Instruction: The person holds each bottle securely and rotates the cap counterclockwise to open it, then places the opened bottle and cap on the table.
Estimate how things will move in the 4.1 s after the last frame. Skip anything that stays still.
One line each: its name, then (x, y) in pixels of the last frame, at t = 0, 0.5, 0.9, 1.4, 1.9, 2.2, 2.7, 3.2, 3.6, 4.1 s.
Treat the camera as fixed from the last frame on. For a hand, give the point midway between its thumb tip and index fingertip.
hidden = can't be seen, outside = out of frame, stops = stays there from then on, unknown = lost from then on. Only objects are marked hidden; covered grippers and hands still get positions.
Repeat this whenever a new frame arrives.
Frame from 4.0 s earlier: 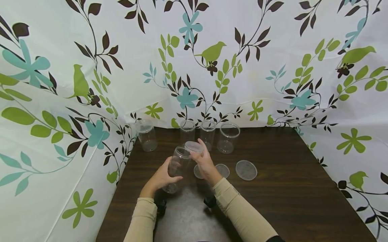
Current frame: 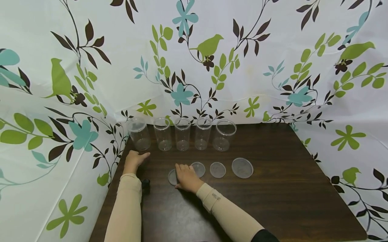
wide clear plastic jar: (140, 135) (140, 135) (140, 135) (138, 142) (144, 154) (160, 160) (172, 167) (173, 170) (173, 168) (173, 173)
wide clear round screw lid: (136, 124) (136, 124) (136, 124) (134, 129) (143, 139) (164, 150) (176, 155) (178, 157) (179, 156) (178, 159)
left hand: (138, 155) (131, 139) (133, 134) (133, 139) (139, 151) (156, 163) (168, 171) (172, 174) (170, 171) (172, 176)
right hand: (172, 178) (172, 179) (172, 179) (172, 179) (167, 168) (171, 156) (173, 152) (172, 155) (176, 155) (173, 160)

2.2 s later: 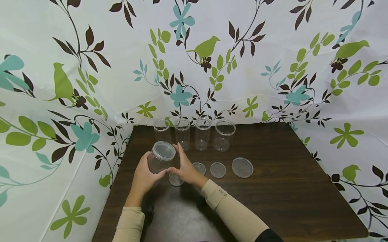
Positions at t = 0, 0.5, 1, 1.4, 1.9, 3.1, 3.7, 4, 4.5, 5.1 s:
wide clear plastic jar: (160, 160) (171, 167) (173, 170) (173, 168) (173, 172) (172, 169) (171, 166) (172, 163) (171, 158) (175, 158)
wide clear round screw lid: (164, 151) (176, 155) (177, 156) (178, 155) (177, 159) (176, 156) (176, 152) (176, 151) (175, 146) (178, 145)
left hand: (156, 163) (168, 171) (172, 174) (169, 171) (172, 176) (171, 172) (169, 168) (171, 166) (169, 160) (173, 159)
right hand: (171, 156) (172, 152) (172, 155) (175, 155) (173, 160) (175, 154) (172, 153) (175, 149) (174, 147) (178, 143)

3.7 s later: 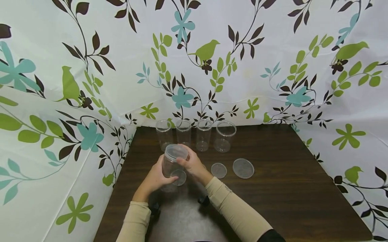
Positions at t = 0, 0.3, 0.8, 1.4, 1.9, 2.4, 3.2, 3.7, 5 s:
wide clear plastic jar: (172, 165) (173, 163) (172, 157) (176, 158) (174, 155) (175, 157) (175, 156) stops
wide clear round screw lid: (176, 152) (177, 151) (176, 146) (179, 145) (178, 144) (179, 146) (179, 145) (176, 142) (176, 143)
left hand: (171, 167) (172, 166) (170, 160) (175, 159) (173, 158) (174, 159) (173, 158) (171, 156) (171, 156)
right hand: (173, 152) (176, 149) (175, 146) (179, 142) stops

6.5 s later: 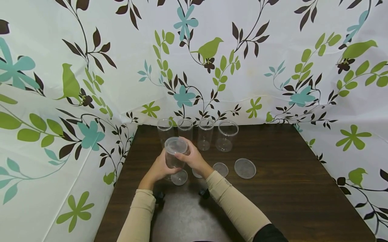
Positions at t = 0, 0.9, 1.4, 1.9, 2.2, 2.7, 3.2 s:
wide clear plastic jar: (174, 155) (153, 153) (145, 147) (146, 139) (145, 137) stops
wide clear round screw lid: (176, 145) (181, 144) (170, 154) (162, 163) (158, 171) (150, 179) (150, 179)
left hand: (174, 158) (148, 151) (137, 147) (138, 141) stops
right hand: (174, 146) (180, 144) (168, 154) (157, 163) (149, 172) (145, 183) (145, 182)

